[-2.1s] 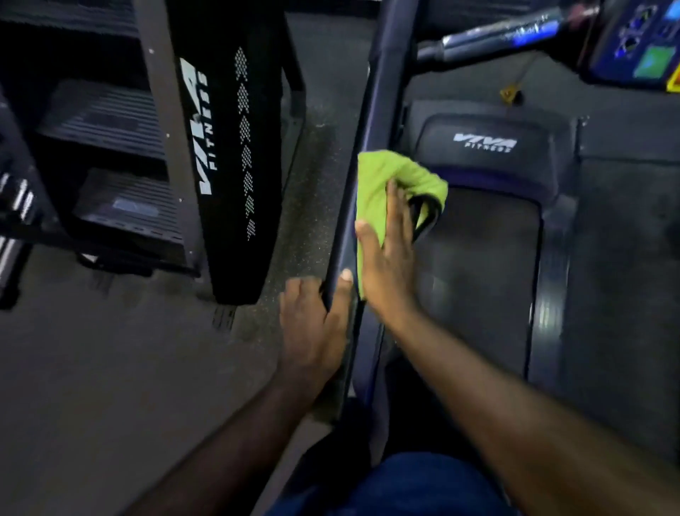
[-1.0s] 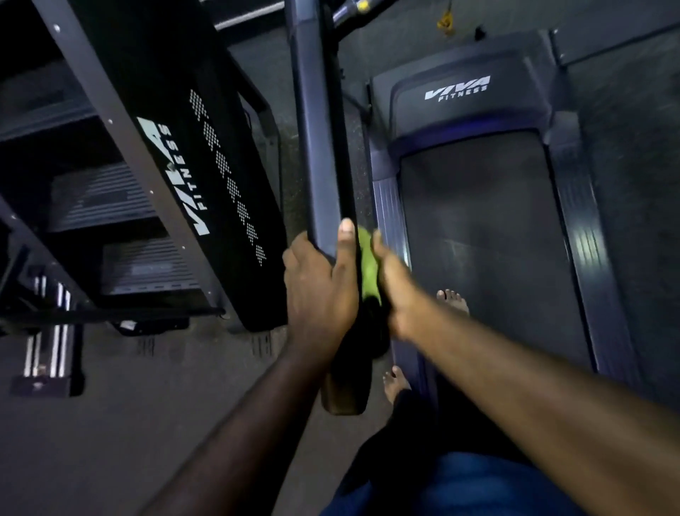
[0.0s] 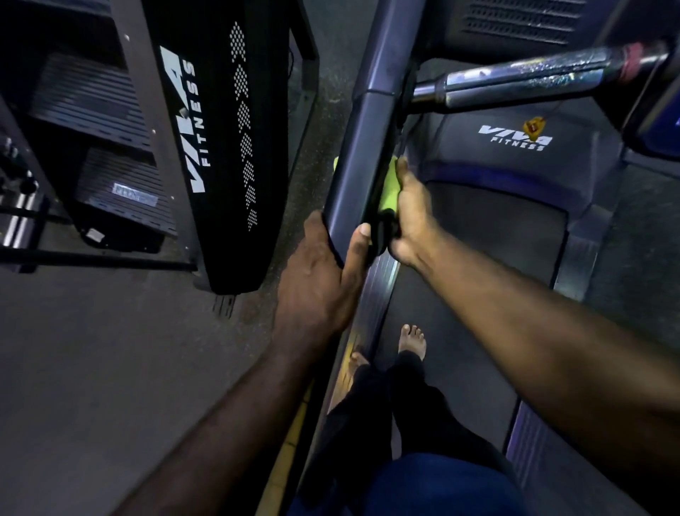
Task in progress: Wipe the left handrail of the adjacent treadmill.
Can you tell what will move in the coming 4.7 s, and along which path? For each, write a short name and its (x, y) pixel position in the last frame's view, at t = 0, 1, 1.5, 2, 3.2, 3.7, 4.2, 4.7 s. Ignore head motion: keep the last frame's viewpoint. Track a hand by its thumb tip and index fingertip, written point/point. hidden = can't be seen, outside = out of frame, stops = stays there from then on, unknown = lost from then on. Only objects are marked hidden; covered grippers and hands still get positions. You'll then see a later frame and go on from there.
lime green and grey cleaning cloth: (389, 197) (358, 67) outside outside outside outside outside outside
left hand: (366, 226)/(324, 208) (367, 191)/(329, 150) (417, 64)/(373, 86) (458, 22)/(377, 44) (433, 9)/outside (435, 4)/outside (449, 31)/(372, 1) (450, 40)/(384, 16)
right hand: (393, 162)/(364, 179) (342, 109)/(352, 89) outside outside outside outside outside outside

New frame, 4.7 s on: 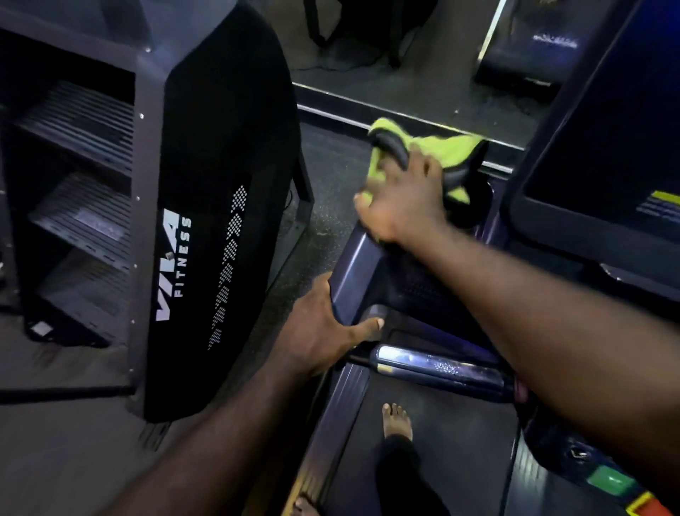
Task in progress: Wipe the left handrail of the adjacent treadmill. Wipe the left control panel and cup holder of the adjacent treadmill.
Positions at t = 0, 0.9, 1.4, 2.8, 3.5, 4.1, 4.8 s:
lime green and grey cleaning cloth: (423, 160) (440, 140) (338, 253) (439, 293) (317, 294) (418, 186) (423, 250)
left hand: (383, 324)/(338, 276) (380, 330)/(352, 292) (336, 365)/(322, 326) (451, 278)/(415, 286) (261, 287)/(276, 301) (383, 258)/(352, 217) (386, 244)/(363, 207)
right hand: (352, 214)/(362, 212) (384, 166)/(407, 168) (310, 303)/(322, 309) (441, 349)/(468, 283) (297, 343)/(297, 282) (426, 208)/(428, 158) (424, 199)/(434, 193)

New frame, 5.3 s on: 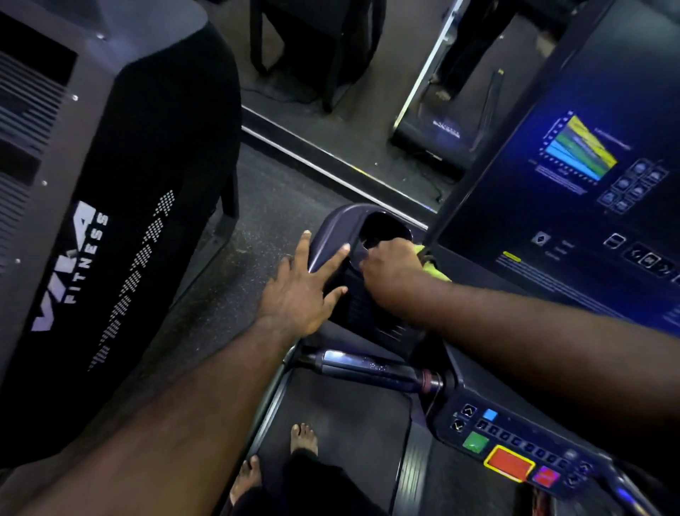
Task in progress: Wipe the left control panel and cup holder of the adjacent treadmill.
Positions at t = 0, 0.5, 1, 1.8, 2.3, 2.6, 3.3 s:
lime green and grey cleaning cloth: (427, 266) (386, 270) (394, 224) (387, 243) (380, 236) (374, 238) (368, 186)
right hand: (370, 267)/(370, 265) (366, 232)/(374, 212) (359, 257)/(370, 227) (382, 237)/(382, 248) (398, 226)/(392, 221) (376, 228)/(377, 220) (372, 224)/(378, 192)

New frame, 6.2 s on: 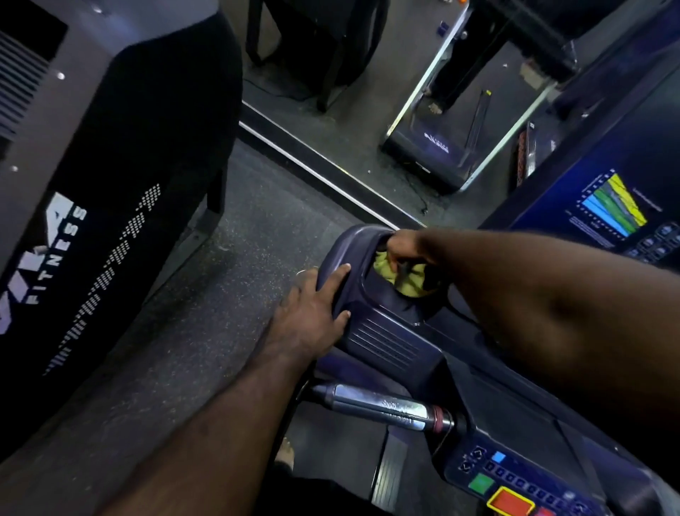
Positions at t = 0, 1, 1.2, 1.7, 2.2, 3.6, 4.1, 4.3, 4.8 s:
lime green and grey cleaning cloth: (402, 275) (405, 254) (408, 249) (396, 253) (384, 257) (380, 230) (372, 245) (387, 288) (392, 262)
left hand: (347, 310)/(343, 261) (352, 312)/(349, 263) (352, 313)/(350, 263) (354, 314)/(348, 263) (355, 314)/(324, 249) (342, 375)/(276, 315) (352, 371)/(292, 300) (363, 361)/(310, 288) (353, 352)/(306, 287)
right hand: (396, 263)/(392, 264) (388, 279)/(392, 249) (400, 290)/(389, 261) unknown

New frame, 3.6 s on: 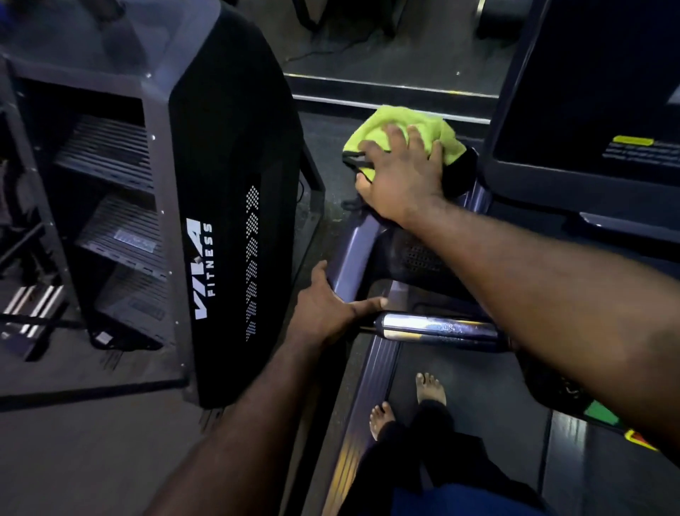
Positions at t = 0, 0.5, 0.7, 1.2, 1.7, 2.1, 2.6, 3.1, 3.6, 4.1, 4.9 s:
lime green and grey cleaning cloth: (404, 140) (389, 162) (420, 204) (424, 171) (412, 182) (414, 142) (417, 130) (397, 246) (430, 310) (474, 318) (415, 316)
left hand: (388, 305)/(324, 263) (391, 300)/(326, 246) (400, 287)/(333, 230) (389, 280)/(330, 230) (388, 281)/(335, 233) (378, 269)/(338, 220) (380, 274)/(336, 234) (379, 278)/(336, 235) (346, 246)/(347, 245) (355, 253)/(344, 243) (359, 248)/(350, 252)
right hand: (360, 184)/(364, 155) (373, 216)/(368, 182) (430, 246)/(403, 209) (427, 197)/(413, 163) (435, 209)/(418, 149) (384, 168)/(398, 142) (374, 164)/(388, 145) (414, 265)/(393, 240) (411, 328)/(402, 309) (474, 334)/(462, 307) (377, 351)/(389, 335)

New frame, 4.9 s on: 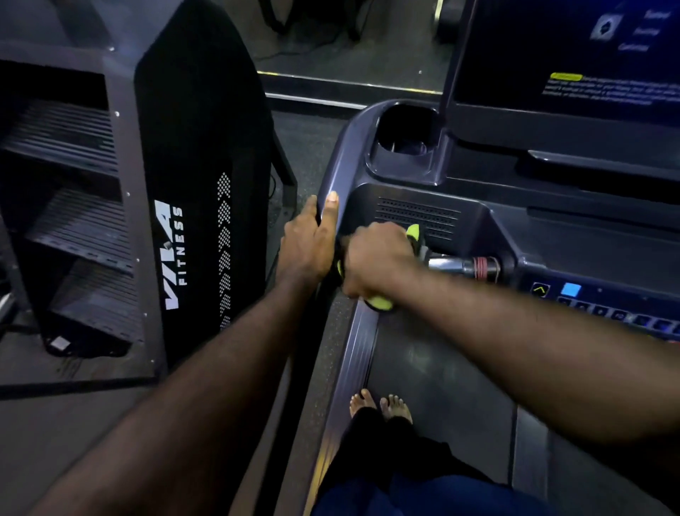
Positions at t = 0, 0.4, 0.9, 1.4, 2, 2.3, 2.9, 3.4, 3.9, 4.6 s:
lime green and grey cleaning cloth: (391, 261) (392, 256) (430, 266) (436, 252) (364, 182) (416, 206) (373, 210) (358, 203) (363, 202) (375, 153)
left hand: (336, 189)/(327, 207) (349, 207)/(319, 199) (347, 223)/(302, 183) (349, 250)/(344, 204) (387, 298)/(381, 271) (392, 286)/(382, 266) (343, 240)/(359, 258) (349, 248)/(362, 265) (411, 258)/(387, 265) (369, 242)/(321, 222)
right hand: (356, 295)/(367, 283) (398, 278)/(391, 253) (431, 281)/(425, 253) (434, 296)/(419, 257) (394, 228)/(361, 199) (456, 250)/(443, 237) (397, 242)/(389, 237) (377, 241)/(375, 233) (378, 246)/(374, 233) (367, 184)/(360, 161)

